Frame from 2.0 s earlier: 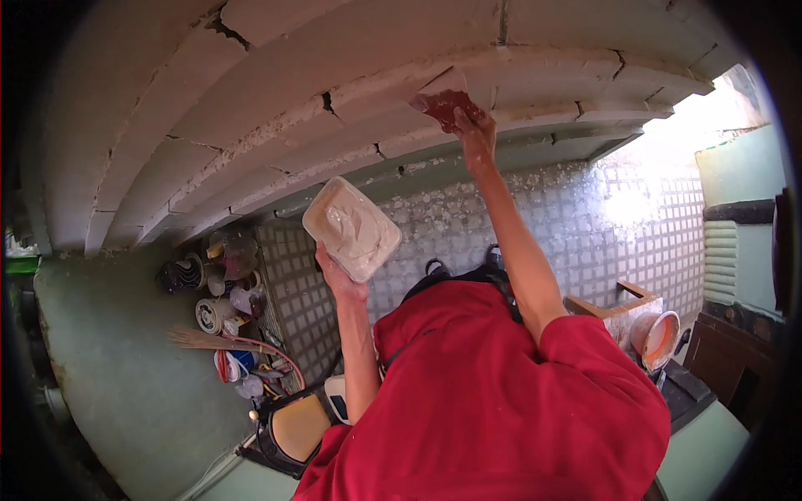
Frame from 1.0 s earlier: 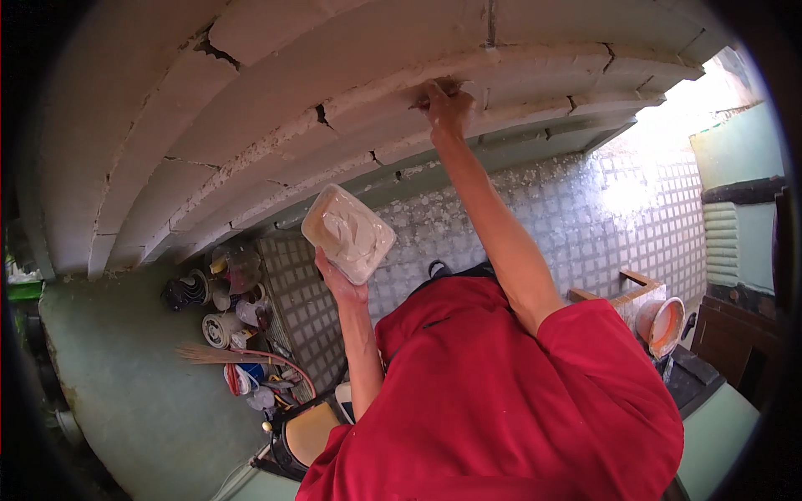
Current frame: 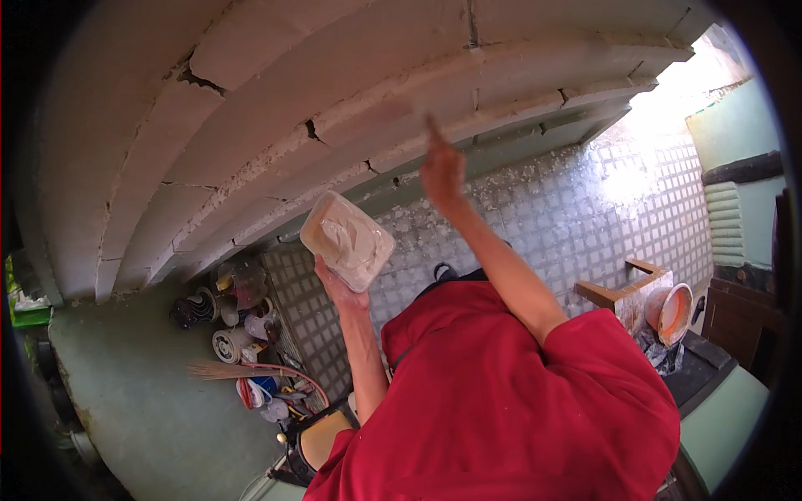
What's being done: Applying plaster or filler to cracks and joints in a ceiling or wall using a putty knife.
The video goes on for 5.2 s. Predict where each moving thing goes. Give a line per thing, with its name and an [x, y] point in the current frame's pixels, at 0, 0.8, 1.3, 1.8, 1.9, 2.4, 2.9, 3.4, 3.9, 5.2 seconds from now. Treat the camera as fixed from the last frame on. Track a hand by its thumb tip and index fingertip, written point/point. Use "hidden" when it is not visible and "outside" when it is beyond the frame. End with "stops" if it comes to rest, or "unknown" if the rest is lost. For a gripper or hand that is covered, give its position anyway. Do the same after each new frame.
white plastic tub of plaster: [358, 234] [368, 226] [374, 227] [381, 225] [380, 229] [361, 251] [400, 226] [474, 184] [548, 164] [486, 188]
red putty scraper: [430, 121] [492, 81] [545, 73] [489, 94] [487, 88] [401, 125] [450, 173] [498, 199] [572, 170] [552, 66]
right hand: [434, 150]/[430, 112] [487, 113]/[489, 81] [530, 104]/[536, 73] [487, 124]/[487, 92] [482, 116]/[486, 85] [413, 149]/[403, 122] [461, 164]/[466, 148] [502, 188]/[502, 177] [574, 158]/[566, 153] [550, 57]/[542, 60]

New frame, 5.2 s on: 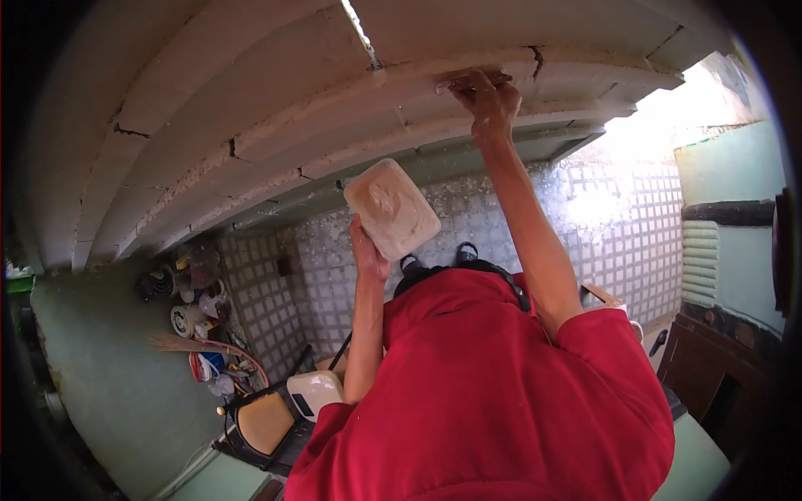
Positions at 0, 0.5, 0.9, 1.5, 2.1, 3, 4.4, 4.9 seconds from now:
white plastic tub of plaster: [391, 209] [383, 214] [369, 227] [353, 239] [346, 240] [335, 241] hidden [337, 242]
red putty scraper: [474, 83] [511, 107] [483, 90] [476, 101] [483, 98] [457, 109] [401, 109] [472, 86]
left hand: [355, 214]/[374, 198] [346, 220]/[364, 205] [333, 235]/[349, 217] [319, 248]/[333, 228] unknown
right hand: [472, 73]/[463, 76] [509, 117]/[507, 111] [484, 118]/[482, 96] [474, 124]/[473, 102] [472, 120]/[473, 99] [461, 105]/[462, 99] [412, 135]/[407, 105] [465, 111]/[468, 83]

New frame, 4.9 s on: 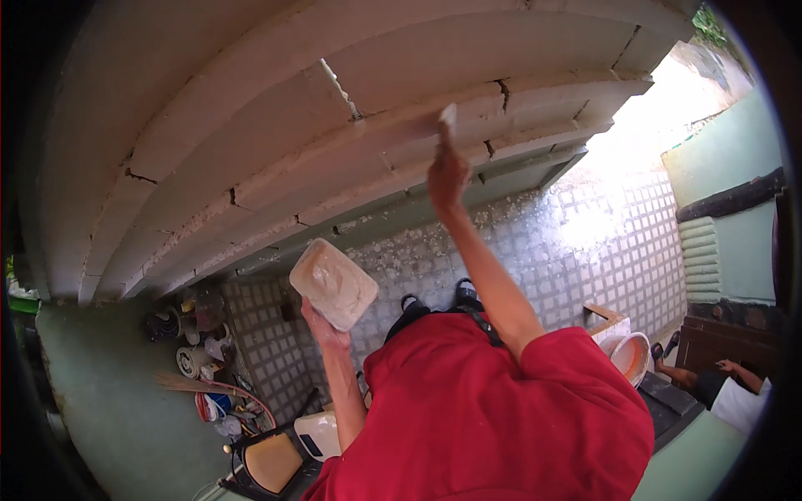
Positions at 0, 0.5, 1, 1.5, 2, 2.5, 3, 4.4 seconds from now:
white plastic tub of plaster: [333, 284] [336, 277] [337, 278] [339, 275] [341, 271] [345, 275] [335, 282] [412, 243]
red putty scraper: [446, 128] [496, 122] [473, 130] [473, 134] [464, 143] [417, 135] [478, 118] [514, 164]
right hand: [442, 151]/[442, 125] [492, 144]/[494, 114] [471, 162]/[468, 133] [463, 157]/[462, 142] [469, 159]/[467, 139] [423, 164]/[415, 135] [473, 150]/[474, 120] [518, 170]/[516, 162]

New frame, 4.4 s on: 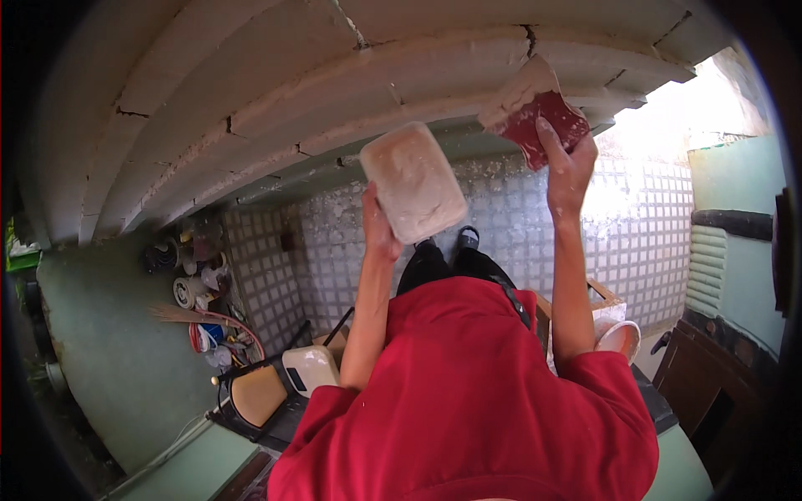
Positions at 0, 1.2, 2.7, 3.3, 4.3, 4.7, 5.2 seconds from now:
white plastic tub of plaster: [414, 182] [504, 163] [487, 171] [487, 168] [483, 166] [480, 169] [476, 171]
red putty scraper: [535, 114] [513, 170] [563, 77] [585, 83] [623, 86] [635, 85] [643, 88]
left hand: [370, 187]/[396, 174] [474, 148]/[484, 155] [455, 171]/[467, 160] [454, 168]/[467, 157] [450, 166]/[460, 154] [448, 171]/[457, 158] [442, 176]/[450, 161]
right hand: [538, 121]/[538, 112] [517, 162]/[512, 151] [562, 70]/[563, 70] [583, 76]/[576, 72] [620, 78]/[613, 78] [635, 81]/[630, 80] [643, 82]/[638, 80]

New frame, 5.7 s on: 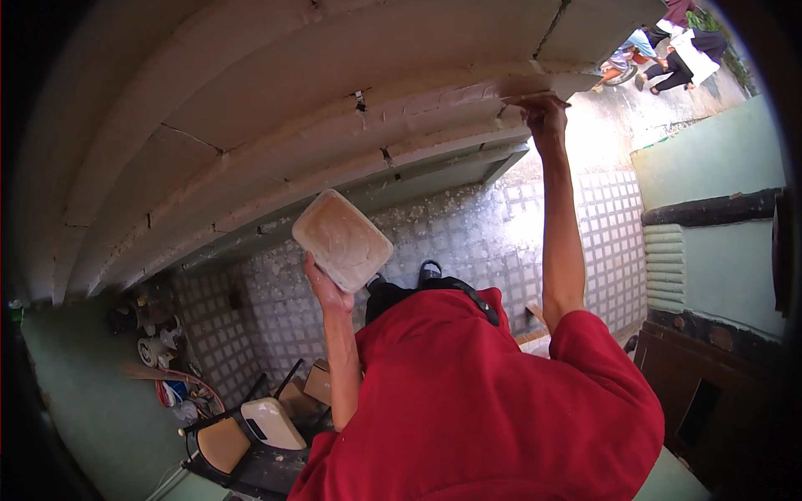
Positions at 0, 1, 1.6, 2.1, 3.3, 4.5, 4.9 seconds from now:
white plastic tub of plaster: [342, 240] [311, 269] [303, 268] [297, 267] [307, 264] [298, 268] [309, 259]
red putty scraper: [534, 99] [422, 126] [423, 131] [420, 131] [460, 102] [424, 147] [546, 104]
left hand: [307, 250]/[320, 233] [277, 283]/[292, 263] unknown
right hand: [539, 98]/[533, 96] [416, 140]/[412, 124] [419, 141]/[414, 125] [416, 149]/[404, 125] [458, 125]/[462, 98] [420, 159]/[421, 140] [538, 117]/[541, 102]

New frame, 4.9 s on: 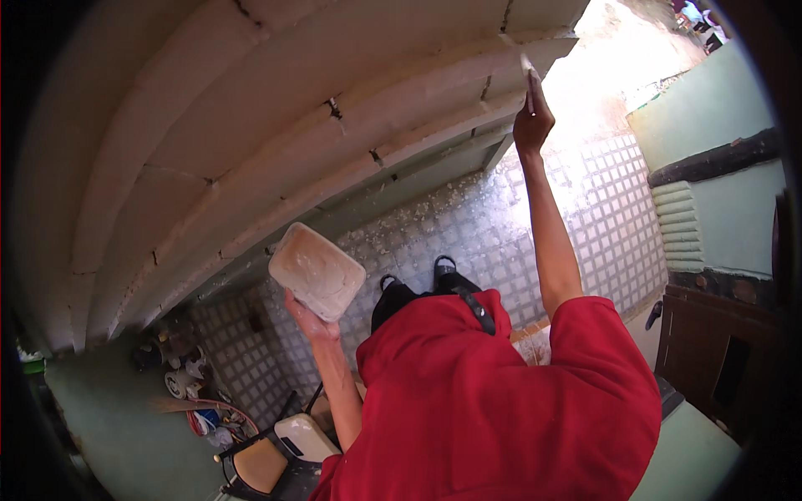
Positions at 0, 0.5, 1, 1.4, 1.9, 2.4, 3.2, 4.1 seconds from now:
white plastic tub of plaster: [317, 271] [321, 280] [319, 280] [316, 282] [320, 275] [308, 267] [306, 261] [371, 240]
red putty scraper: [530, 78] [506, 88] [505, 93] [500, 103] [483, 85] [498, 86] [478, 80] [469, 100]
left hand: [284, 288]/[295, 266] [290, 293]/[299, 272] [287, 294]/[297, 272] [286, 298]/[293, 277] [289, 292]/[297, 270] [277, 281]/[288, 262] [271, 268]/[287, 249] [335, 253]/[345, 232]
right hand: [524, 92]/[525, 76] [502, 100]/[502, 85] [497, 103]/[498, 89] [499, 110]/[500, 95] [476, 82]/[471, 81] [492, 90]/[488, 87] [464, 94]/[478, 71] [481, 117]/[473, 93]

